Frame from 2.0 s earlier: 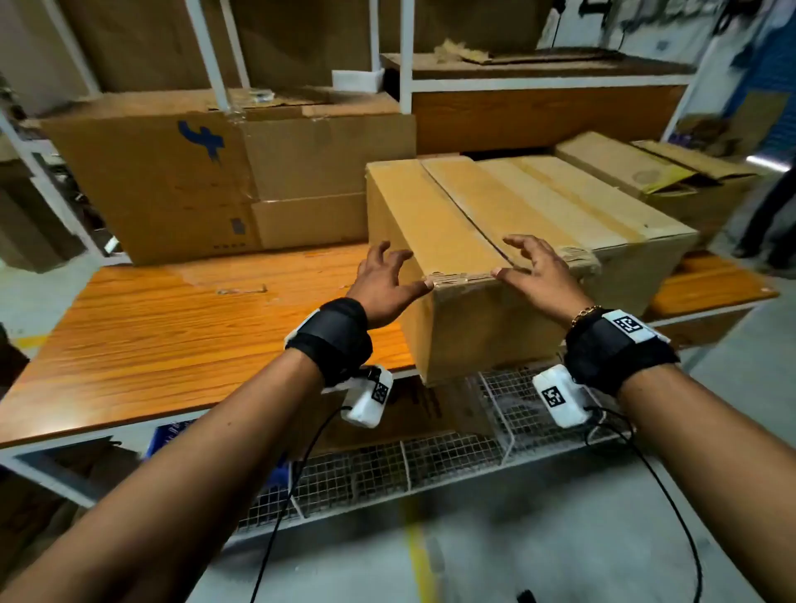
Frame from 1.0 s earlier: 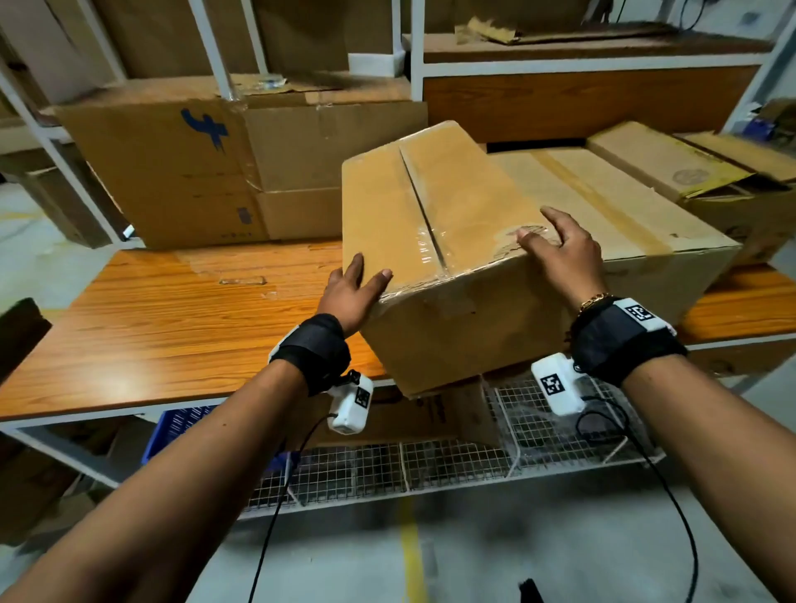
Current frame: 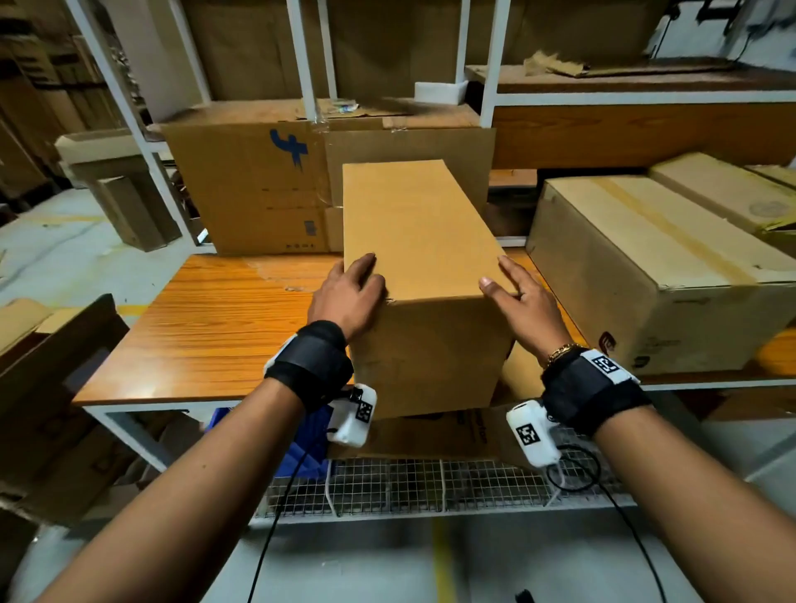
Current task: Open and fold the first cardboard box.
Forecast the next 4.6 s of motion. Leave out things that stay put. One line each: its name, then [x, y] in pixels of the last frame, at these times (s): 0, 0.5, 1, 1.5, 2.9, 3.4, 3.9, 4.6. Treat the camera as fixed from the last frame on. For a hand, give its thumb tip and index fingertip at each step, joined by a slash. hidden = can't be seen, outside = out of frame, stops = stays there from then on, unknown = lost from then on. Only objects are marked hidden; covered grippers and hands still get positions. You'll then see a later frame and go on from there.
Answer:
plain brown cardboard box: [425, 286] [423, 279] [386, 270] [377, 296] [363, 300] [370, 297] [369, 295] [373, 311]
left hand: [377, 275]/[370, 253] [376, 270]/[353, 257] [296, 245]/[303, 239] [288, 317]/[292, 298] [210, 311]/[173, 258] [282, 321]/[277, 294] [282, 312]/[270, 289] [308, 352]/[300, 323]
right hand: [483, 278]/[500, 256] [471, 260]/[490, 235] [326, 313]/[331, 243] [416, 309]/[425, 286] [432, 312]/[454, 288] [407, 297]/[429, 280] [409, 250]/[437, 264] [450, 357]/[440, 320]

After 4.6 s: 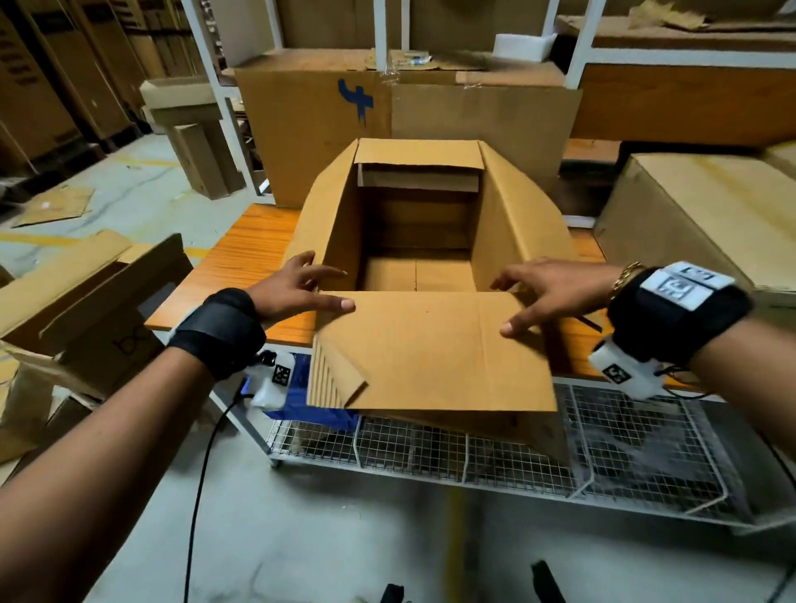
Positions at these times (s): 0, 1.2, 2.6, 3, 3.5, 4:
plain brown cardboard box: [425, 274] [390, 271] [330, 278] [337, 277] [354, 272] [353, 265]
left hand: [358, 304]/[351, 277] [482, 261]/[463, 292] [403, 324]/[392, 301] [412, 323]/[391, 298] [411, 324]/[388, 295] [399, 308]/[375, 278]
right hand: [499, 330]/[493, 292] [469, 298]/[452, 299] [413, 252]/[430, 248] [437, 247]/[453, 234] [535, 195]/[558, 177] [507, 250]/[526, 226]

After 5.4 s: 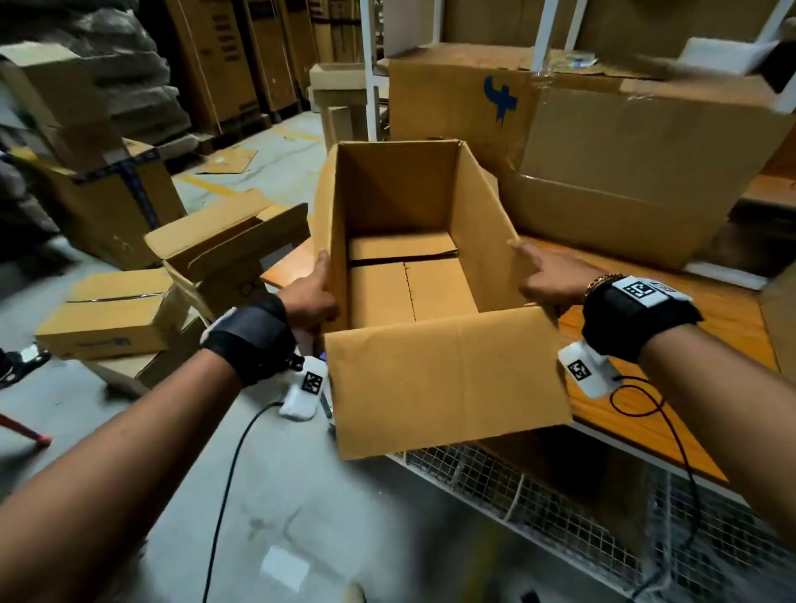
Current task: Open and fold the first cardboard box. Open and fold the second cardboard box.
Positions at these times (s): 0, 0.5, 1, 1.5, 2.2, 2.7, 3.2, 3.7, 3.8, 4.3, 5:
plain brown cardboard box: [420, 286] [360, 270] [347, 234] [352, 218] [338, 224] [425, 241] stops
pale taped cardboard box with hazard label: [784, 317] [784, 317] [784, 317] [784, 317] [784, 317] [784, 317] [784, 317] [784, 317] [784, 317] outside outside
left hand: [335, 310]/[323, 247] [256, 265]/[287, 232] [255, 219]/[278, 207] [268, 198]/[285, 185] [283, 208]/[284, 196] [316, 196]/[313, 177] [593, 256]/[576, 213] outside outside outside outside
right hand: [526, 290]/[506, 242] [435, 289]/[438, 259] [397, 247]/[405, 235] [390, 231]/[405, 215] [343, 234]/[385, 216] [379, 226]/[421, 207] [656, 294]/[704, 276] outside outside outside outside

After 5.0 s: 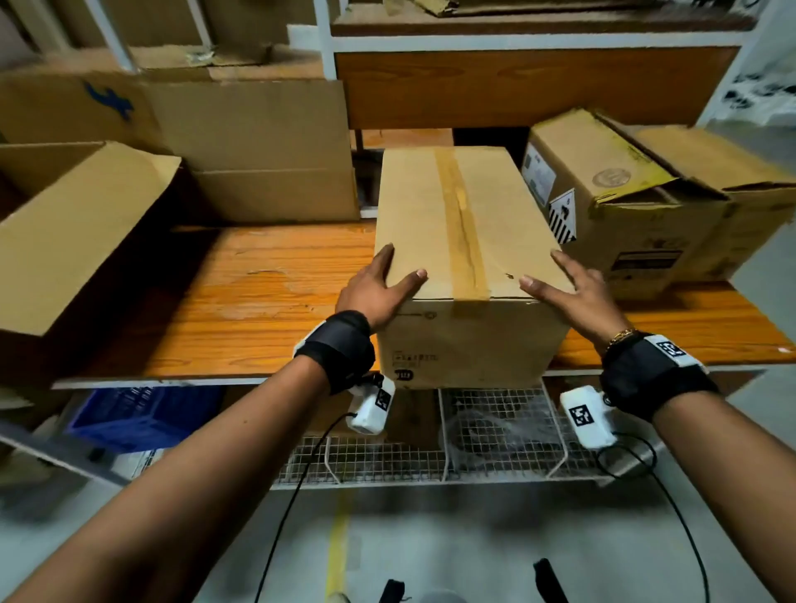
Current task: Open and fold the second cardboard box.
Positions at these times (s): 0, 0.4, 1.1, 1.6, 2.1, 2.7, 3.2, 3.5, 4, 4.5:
pale taped cardboard box with hazard label: [463, 264] [464, 247] [407, 264] [409, 260] [375, 258] [352, 270] [354, 273] [354, 271] [344, 272] [351, 271]
left hand: [423, 267]/[389, 242] [393, 279]/[360, 269] [356, 254]/[330, 226] [374, 248]/[346, 225] [236, 266]/[275, 285] [256, 279]/[231, 262] [264, 273]/[237, 255] [325, 301]/[276, 233] [193, 294]/[201, 229] [248, 302]/[246, 277]
right hand: [523, 278]/[552, 251] [495, 218]/[523, 175] [374, 263]/[390, 229] [453, 243]/[465, 219] [289, 301]/[284, 246] [361, 274]/[377, 234] [409, 281]/[414, 275] [406, 279]/[415, 277] [408, 279]/[419, 269] [395, 283]/[408, 261]

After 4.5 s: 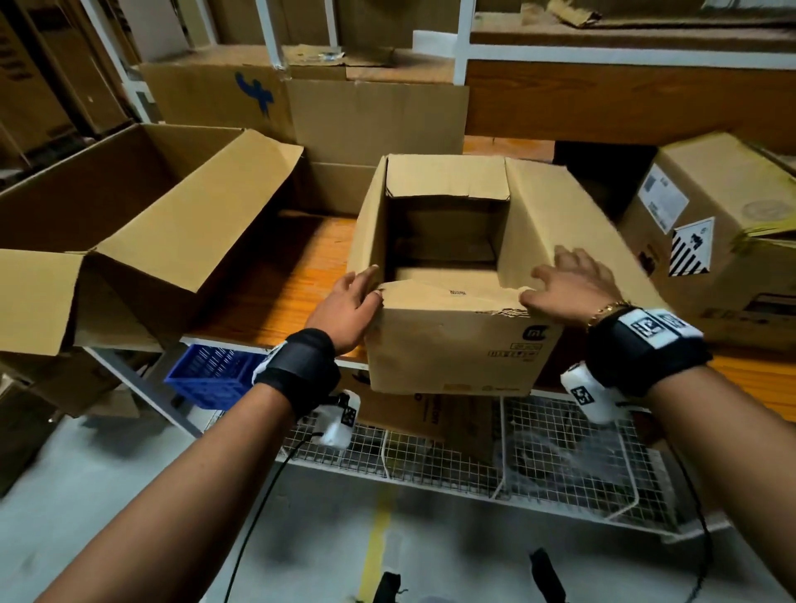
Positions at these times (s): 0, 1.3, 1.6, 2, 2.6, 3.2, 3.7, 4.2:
pale taped cardboard box with hazard label: [458, 274] [448, 275] [451, 275] [453, 276] [442, 288] [454, 298] [461, 286] [449, 295]
left hand: [381, 290]/[375, 267] [354, 247]/[354, 248] [374, 283]/[369, 277] [401, 348]/[381, 307] [387, 362]/[386, 301] [389, 271]/[379, 227] [371, 284]/[379, 225] [359, 291]/[363, 229]
right hand: [519, 293]/[529, 272] [460, 222]/[483, 238] [521, 211]/[520, 235] [521, 357]/[522, 314] [462, 221]/[487, 226] [425, 246]/[443, 218] [451, 188]/[463, 149] [466, 189]/[483, 161]

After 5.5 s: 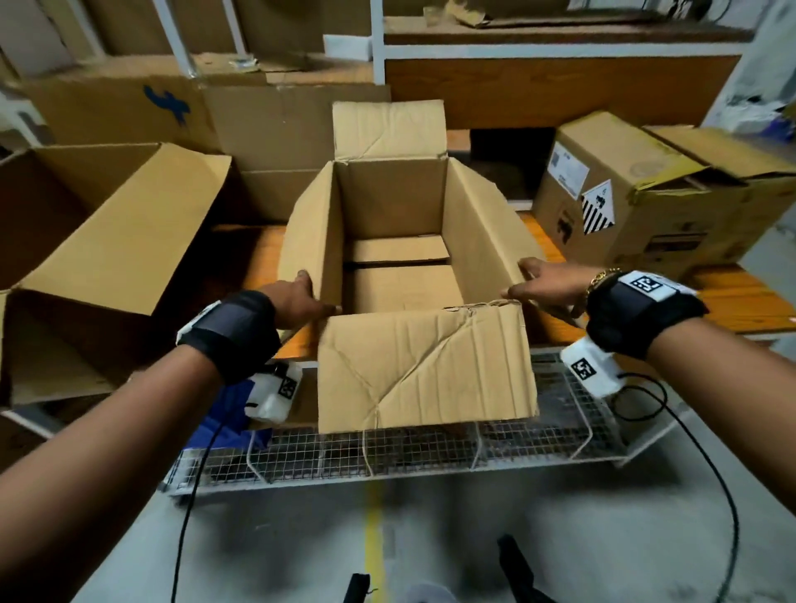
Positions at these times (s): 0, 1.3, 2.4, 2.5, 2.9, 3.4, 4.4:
pale taped cardboard box with hazard label: [410, 274] [233, 164] outside outside outside outside outside
left hand: [338, 306]/[302, 281] [44, 241]/[41, 197] outside outside outside outside outside
right hand: [500, 292]/[521, 272] [383, 213]/[376, 184] outside outside outside outside [15, 252]/[52, 212]

